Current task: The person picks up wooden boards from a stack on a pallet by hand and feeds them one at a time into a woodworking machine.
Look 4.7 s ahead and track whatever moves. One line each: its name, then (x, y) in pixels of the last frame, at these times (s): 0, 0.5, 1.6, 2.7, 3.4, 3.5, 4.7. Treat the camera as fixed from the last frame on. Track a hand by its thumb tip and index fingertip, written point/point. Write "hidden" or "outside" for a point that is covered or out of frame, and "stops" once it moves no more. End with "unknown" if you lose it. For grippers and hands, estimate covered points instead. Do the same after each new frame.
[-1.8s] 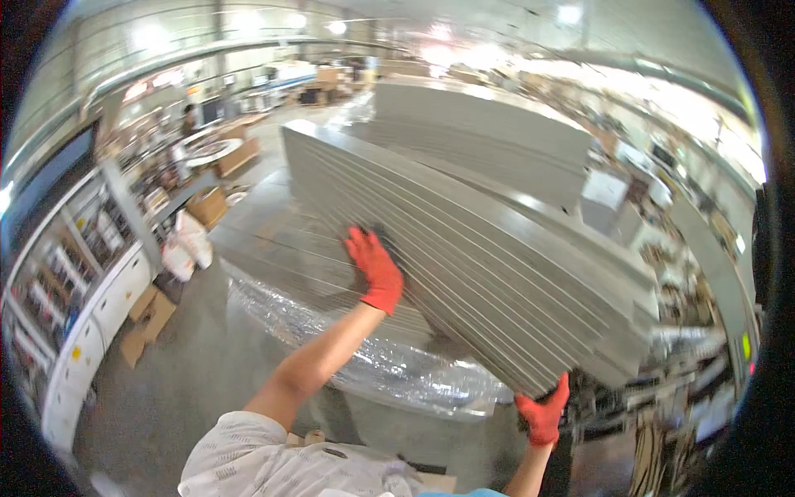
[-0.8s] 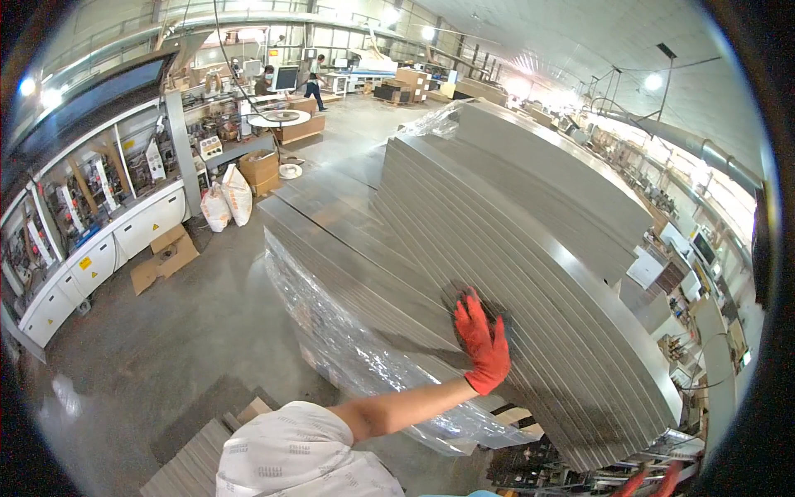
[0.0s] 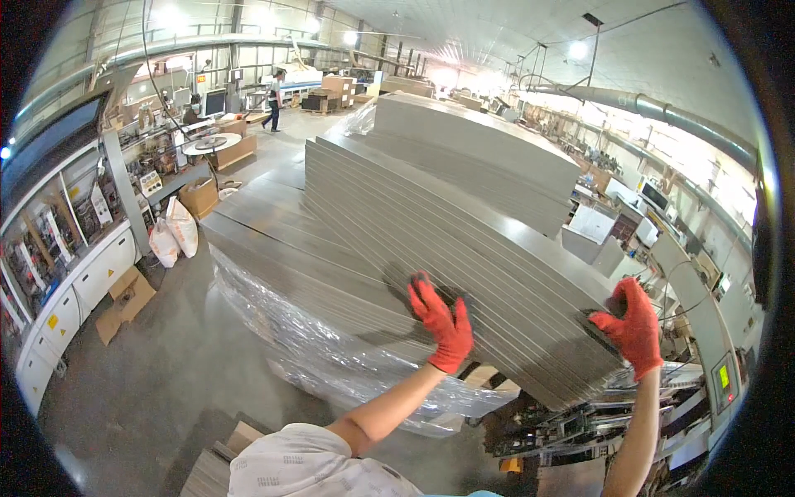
long grey board: (497, 224) (582, 273) (625, 452) (573, 390) (572, 390) (571, 391) (547, 394)
left hand: (458, 299)/(419, 277) (415, 314)/(391, 283) (573, 446)/(585, 428) (526, 385)/(530, 367) (532, 387)/(533, 368) (533, 387)/(533, 368) (525, 387)/(530, 366)
right hand: (593, 320)/(622, 299) (631, 371)/(668, 354) (637, 449)/(636, 451) (596, 393)/(602, 390) (595, 397)/(603, 390) (595, 397)/(603, 390) (603, 408)/(607, 405)

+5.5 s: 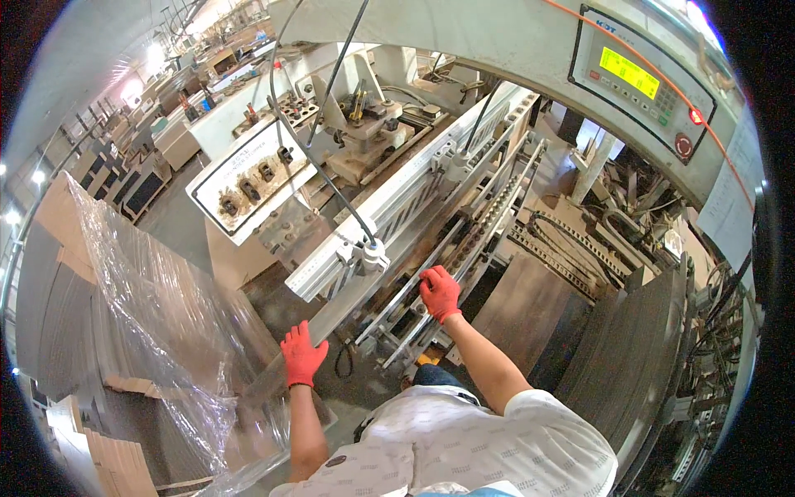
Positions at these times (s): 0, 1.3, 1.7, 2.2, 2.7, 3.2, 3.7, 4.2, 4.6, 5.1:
long grey board: (360, 286) (575, 321) (588, 366) (585, 366) hidden hidden hidden hidden hidden hidden
left hand: (324, 344)/(305, 324) (503, 386)/(502, 357) (452, 417)/(448, 394) (430, 450)/(423, 429) (436, 459)/(422, 441) outside unknown
right hand: (425, 282)/(424, 278) (547, 334)/(559, 337) (563, 395)/(581, 390) (548, 413)/(569, 410) (547, 406)/(553, 400) (481, 365)/(482, 348) (426, 375)/(421, 359) (385, 414)/(373, 400) outside/(125, 486) (509, 345)/(455, 295)

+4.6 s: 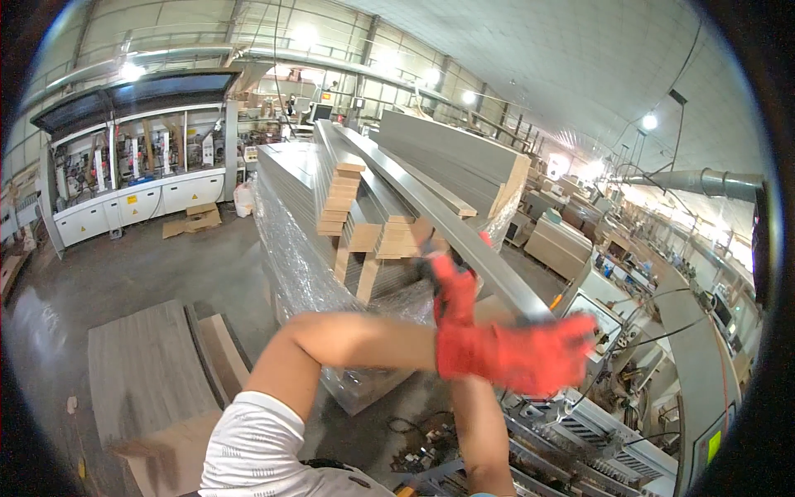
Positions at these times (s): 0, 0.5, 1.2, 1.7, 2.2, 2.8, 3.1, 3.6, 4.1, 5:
long grey board: (429, 205) (569, 377) (512, 454) (523, 430) (521, 430) (512, 416) (513, 419) (514, 417) (518, 420) (505, 490)
left hand: (553, 351)/(564, 346) (520, 343)/(573, 334) (438, 413)/(448, 393) (449, 392)/(454, 375) (445, 392)/(455, 374) (456, 398)/(457, 378) (455, 399)/(457, 380) (457, 397)/(459, 378) (452, 394)/(460, 374) (426, 431)/(443, 413)
right hand: (448, 275)/(467, 247) (576, 470)/(589, 439) (537, 475)/(539, 489) (536, 457)/(543, 459) (533, 462)/(544, 461) (526, 479)/(527, 479) (528, 479)/(529, 478) (527, 477)/(530, 477) (507, 464)/(511, 462) (474, 448)/(467, 464)

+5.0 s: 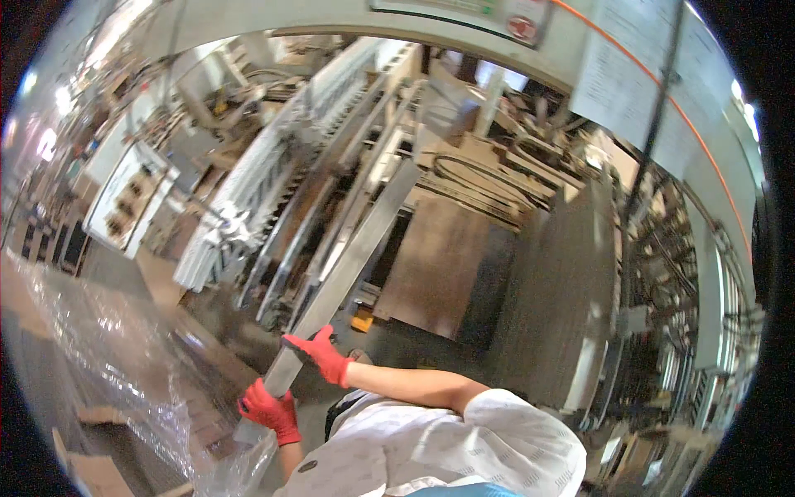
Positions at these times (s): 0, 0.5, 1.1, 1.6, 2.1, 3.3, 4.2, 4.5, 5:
long grey board: (342, 280) (501, 280) (520, 305) hidden hidden hidden hidden hidden hidden
long grey board: hidden hidden hidden hidden hidden (268, 327) (268, 272) (268, 275) (253, 283)
left hand: (286, 386)/(258, 376) (379, 401)/(369, 374) (368, 435)/(351, 411) (259, 412)/(225, 409) unknown
right hand: (291, 335)/(312, 322) (488, 277)/(512, 273) (513, 316)/(526, 304) (452, 299)/(456, 291) (365, 331)/(361, 308) (371, 198)/(363, 194) (292, 230)/(295, 221) (295, 231)/(295, 222) (297, 237)/(296, 221)

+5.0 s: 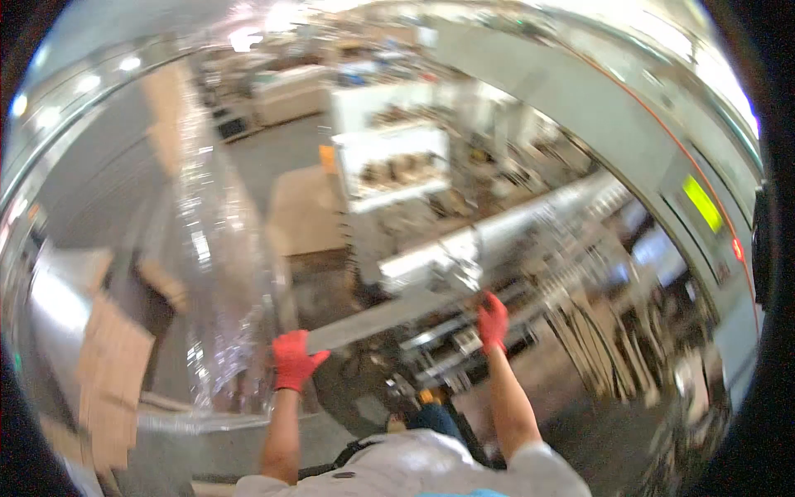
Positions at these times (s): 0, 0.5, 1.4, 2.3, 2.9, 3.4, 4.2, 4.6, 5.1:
long grey board: (404, 311) (408, 309) (410, 310) (427, 310) (415, 354) (534, 393) (563, 467) hidden hidden
left hand: (321, 355)/(301, 338) (333, 352)/(312, 338) (336, 353)/(314, 336) (360, 372)/(350, 347) (404, 444)/(389, 422) (451, 446)/(457, 423) (383, 492)/(395, 472) (374, 490)/(376, 467) (141, 459)/(103, 468)
right hand: (472, 307)/(479, 293) (487, 321)/(489, 323) (487, 323)/(488, 324) (443, 410)/(443, 403) (427, 418)/(424, 404) (520, 403)/(537, 412) (531, 476)/(543, 468) (524, 476)/(532, 466) (482, 424)/(471, 421)

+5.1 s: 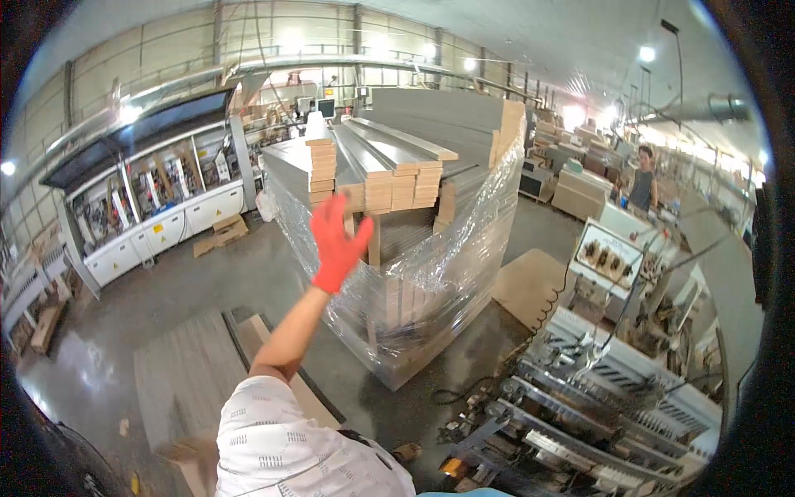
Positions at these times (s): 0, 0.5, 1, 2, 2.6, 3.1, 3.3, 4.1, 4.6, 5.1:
long grey board: (317, 127) (323, 129) (347, 175) (538, 386) (549, 381) (544, 376) (544, 379) (536, 377) (542, 382) (544, 378)
left hand: (370, 224)/(346, 197) (347, 145)/(328, 135) (378, 173)/(354, 151) (489, 342)/(518, 323) (481, 352)/(486, 335) (487, 353)/(490, 338) (493, 358)/(496, 342) stops
right hand: outside/(463, 493) outside (444, 491)/(438, 490) (603, 476)/(598, 463) (578, 407)/(584, 415) (581, 411)/(584, 414) (582, 421)/(590, 423) (566, 432)/(569, 432) stops

